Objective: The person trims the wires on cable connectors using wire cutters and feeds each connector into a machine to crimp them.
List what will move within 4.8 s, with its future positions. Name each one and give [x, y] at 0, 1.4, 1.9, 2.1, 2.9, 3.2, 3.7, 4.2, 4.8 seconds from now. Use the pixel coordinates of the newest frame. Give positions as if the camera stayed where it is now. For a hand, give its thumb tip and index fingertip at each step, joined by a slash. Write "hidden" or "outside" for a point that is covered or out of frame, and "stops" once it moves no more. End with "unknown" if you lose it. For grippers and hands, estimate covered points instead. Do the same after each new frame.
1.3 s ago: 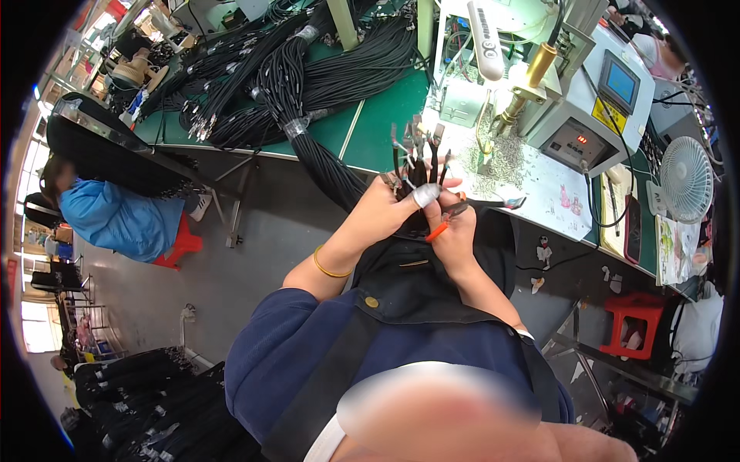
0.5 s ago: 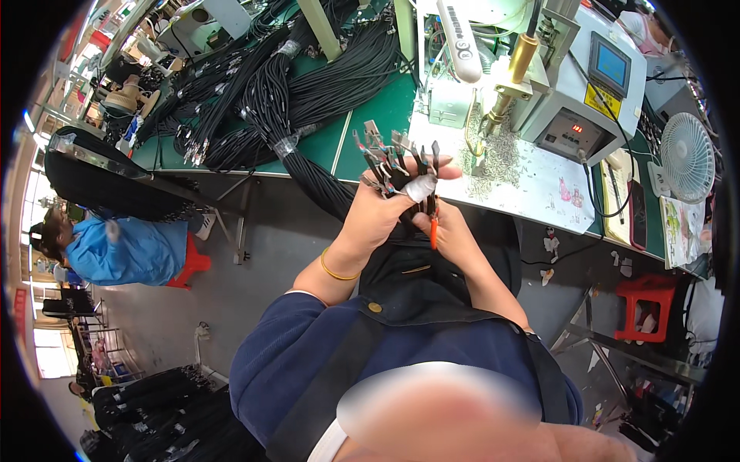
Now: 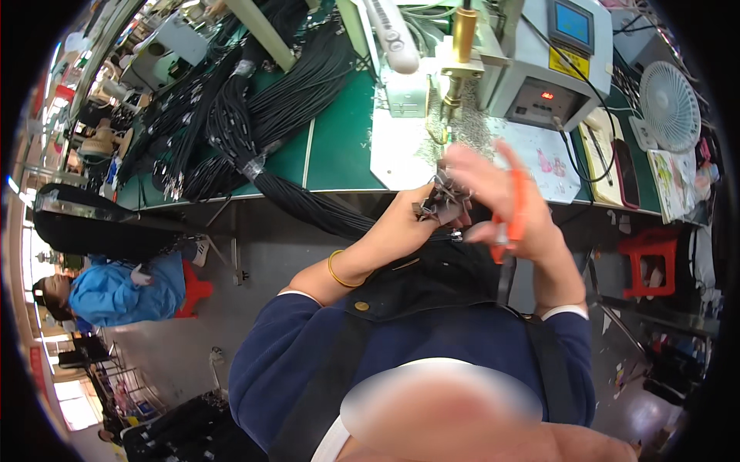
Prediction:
bundle of black cables with metal connectors: [443, 203] [427, 203] [419, 187] [415, 181] [410, 176] [407, 189] [406, 172] [404, 160] [407, 130]
orange-handled wire cutters: [509, 214] [485, 186] [481, 183] [474, 197] [463, 217] [468, 205] [459, 216] [458, 212] [468, 144]
left hand: [461, 211]/[467, 200] [449, 201]/[449, 195] [448, 199]/[445, 186] [440, 190]/[439, 182] [438, 194]/[435, 186] [440, 193]/[435, 178] [436, 188]/[434, 180] [428, 170]/[429, 169] [431, 143]/[428, 140]
right hand: [459, 238]/[451, 170] [465, 181]/[461, 216] [458, 179]/[461, 210] [450, 186]/[450, 197] [459, 196]/[453, 180] [456, 199]/[459, 191] [438, 218]/[459, 223] [443, 205]/[453, 220] [448, 142]/[452, 149]

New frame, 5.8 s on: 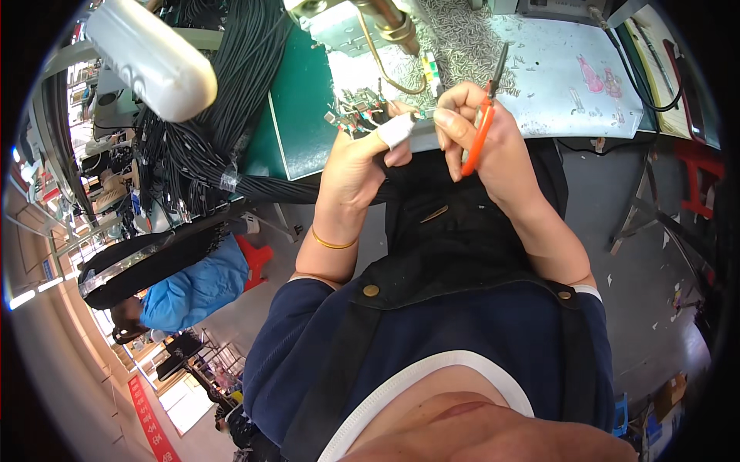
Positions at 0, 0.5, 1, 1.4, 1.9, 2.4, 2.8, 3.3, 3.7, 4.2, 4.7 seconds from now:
bundle of black cables with metal connectors: [363, 113] [366, 128] [378, 155] [379, 144] [384, 151] [373, 145] [369, 144] [369, 79] [366, 76] [366, 76] [363, 82]
orange-handled wire cutters: [486, 113] [501, 125] [487, 132] [471, 187] [465, 182] [486, 157] [457, 170] [486, 81] [466, 63] [463, 64] [489, 72]
left hand: [399, 117]/[403, 111] [408, 126]/[417, 115] [430, 156]/[425, 139] [431, 153]/[426, 142] [431, 159]/[422, 143] [425, 148]/[420, 138] [422, 147]/[416, 136] [410, 82]/[404, 73] [407, 80]/[405, 73] [405, 81]/[401, 79] [411, 85]/[406, 78]
right hand: [440, 112]/[441, 120] [457, 119]/[460, 116] [445, 138]/[460, 159] [459, 164]/[440, 138] [450, 161]/[449, 135] [444, 152]/[456, 148] [434, 178]/[463, 181] [453, 78]/[462, 95] [435, 70]/[443, 76] [440, 71]/[446, 82] [455, 74]/[460, 81]

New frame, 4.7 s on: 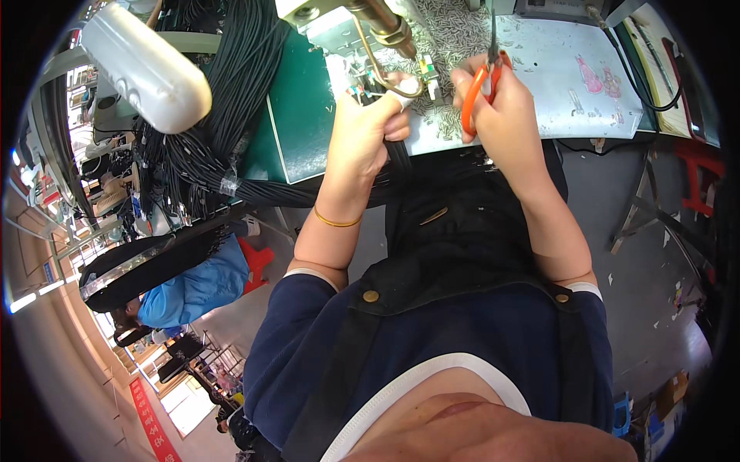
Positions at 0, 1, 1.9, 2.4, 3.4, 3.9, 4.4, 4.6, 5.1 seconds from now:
bundle of black cables with metal connectors: [361, 85] [363, 79] [394, 153] [379, 144] [368, 140] [371, 81] [366, 83] [359, 79] [352, 123]
orange-handled wire cutters: [487, 74] [461, 62] [485, 132] [476, 147] [464, 171] [486, 88] [464, 67] [463, 63] [512, 94]
left hand: [408, 87]/[404, 80] [407, 81]/[402, 77] [439, 157]/[441, 145] [425, 149]/[420, 144] [427, 145]/[422, 136] [406, 84]/[404, 79] [405, 84]/[396, 77] [403, 83]/[399, 76] [395, 114]/[411, 107]
right hand: [453, 77]/[458, 83] [439, 68]/[446, 80] [451, 140]/[455, 130] [435, 152]/[442, 152] [439, 180]/[474, 177] [458, 95]/[461, 102] [434, 72]/[439, 74] [434, 70]/[439, 75] [475, 91]/[487, 83]

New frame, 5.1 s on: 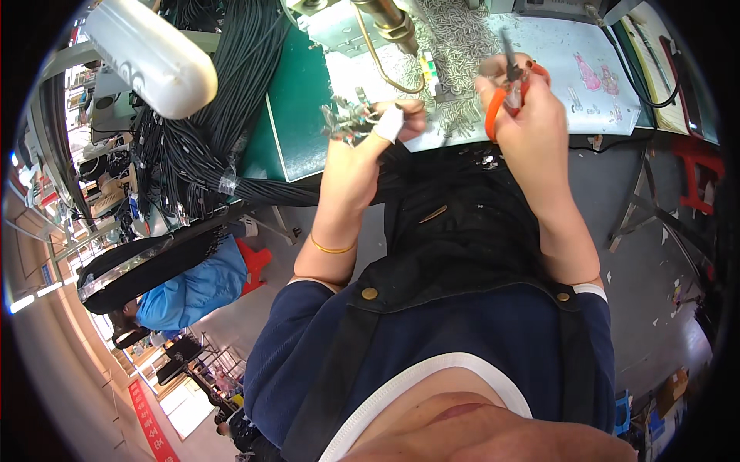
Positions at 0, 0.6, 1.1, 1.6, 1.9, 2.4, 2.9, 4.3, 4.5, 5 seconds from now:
bundle of black cables with metal connectors: [353, 120] [378, 145] [376, 141] [404, 176] [370, 139] [391, 160] [376, 146] [366, 82] [359, 77] [376, 131]
orange-handled wire cutters: [512, 90] [489, 49] [490, 171] [484, 126] [471, 154] [470, 160] [490, 156] [462, 65] [461, 65] [499, 116]
left hand: [396, 110]/[411, 104] [418, 148]/[426, 128] [417, 141]/[433, 136] [432, 163]/[441, 147] [416, 143]/[415, 133] [435, 157]/[425, 137] [426, 144]/[423, 133] [405, 78]/[398, 77] [405, 77]/[399, 75] [417, 127]/[434, 112]
right hand: [475, 88]/[487, 80] [503, 64]/[507, 45] [457, 178]/[463, 195] [450, 129]/[462, 165] [431, 151]/[442, 148] [449, 139]/[455, 131] [455, 132]/[451, 134] [436, 73]/[442, 76] [435, 71]/[441, 74] [461, 102]/[466, 99]

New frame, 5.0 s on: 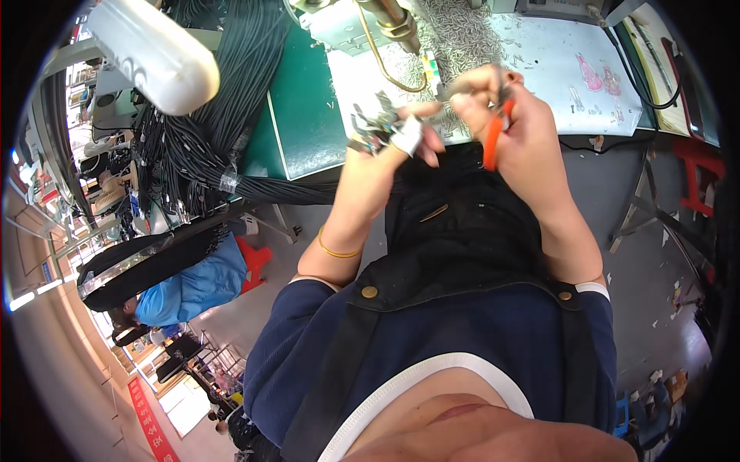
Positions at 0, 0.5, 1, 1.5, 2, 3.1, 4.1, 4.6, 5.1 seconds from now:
bundle of black cables with metal connectors: [377, 129] [392, 147] [429, 207] [374, 150] [369, 138] [376, 144] [368, 76] [364, 81] [357, 121]
orange-handled wire cutters: [501, 115] [505, 147] [476, 127] [489, 130] [485, 146] [481, 163] [463, 63] [458, 66] [504, 105]
left hand: [419, 126]/[435, 111] [435, 155]/[446, 150] [430, 185]/[460, 163] [424, 158]/[432, 139] [418, 144]/[421, 138] [428, 143]/[424, 132] [411, 75]/[408, 74] [412, 76]/[400, 76] [401, 110]/[416, 96]
right hand: [462, 101]/[468, 98] [455, 133]/[469, 129] [450, 140]/[477, 166] [447, 132]/[469, 171] [439, 153]/[446, 170] [442, 163]/[472, 161] [436, 63]/[444, 74] [438, 74]/[446, 81] [460, 92]/[462, 102]

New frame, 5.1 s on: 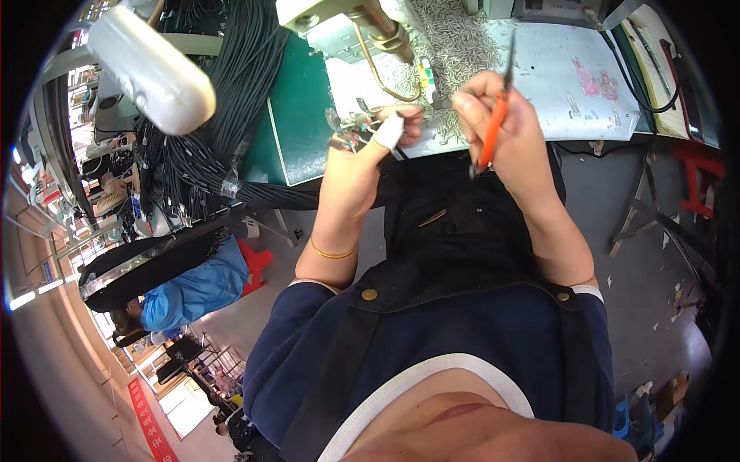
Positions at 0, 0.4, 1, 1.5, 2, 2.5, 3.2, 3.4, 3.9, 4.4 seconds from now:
bundle of black cables with metal connectors: [355, 129] [399, 159] [375, 140] [390, 167] [374, 151] [370, 86] [362, 82] [359, 84] [399, 152] [374, 146]
orange-handled wire cutters: [499, 112] [485, 130] [459, 182] [477, 161] [459, 174] [475, 80] [460, 70] [468, 78] [469, 146] [472, 156]
left hand: [398, 119]/[413, 104] [442, 169]/[441, 152] [417, 141]/[416, 136] [433, 160]/[424, 142] [423, 152]/[423, 140] [405, 84]/[404, 79] [405, 85]/[396, 79] [408, 94]/[408, 85] [437, 155]/[447, 152] [419, 152]/[415, 141]
right hand: [456, 100]/[458, 110] [450, 129]/[456, 126] [438, 156]/[433, 138] [452, 151]/[458, 145] [434, 185]/[466, 180] [449, 77]/[457, 96] [432, 75]/[439, 80] [436, 80]/[444, 85] [440, 154]/[440, 132] [432, 152]/[440, 157]

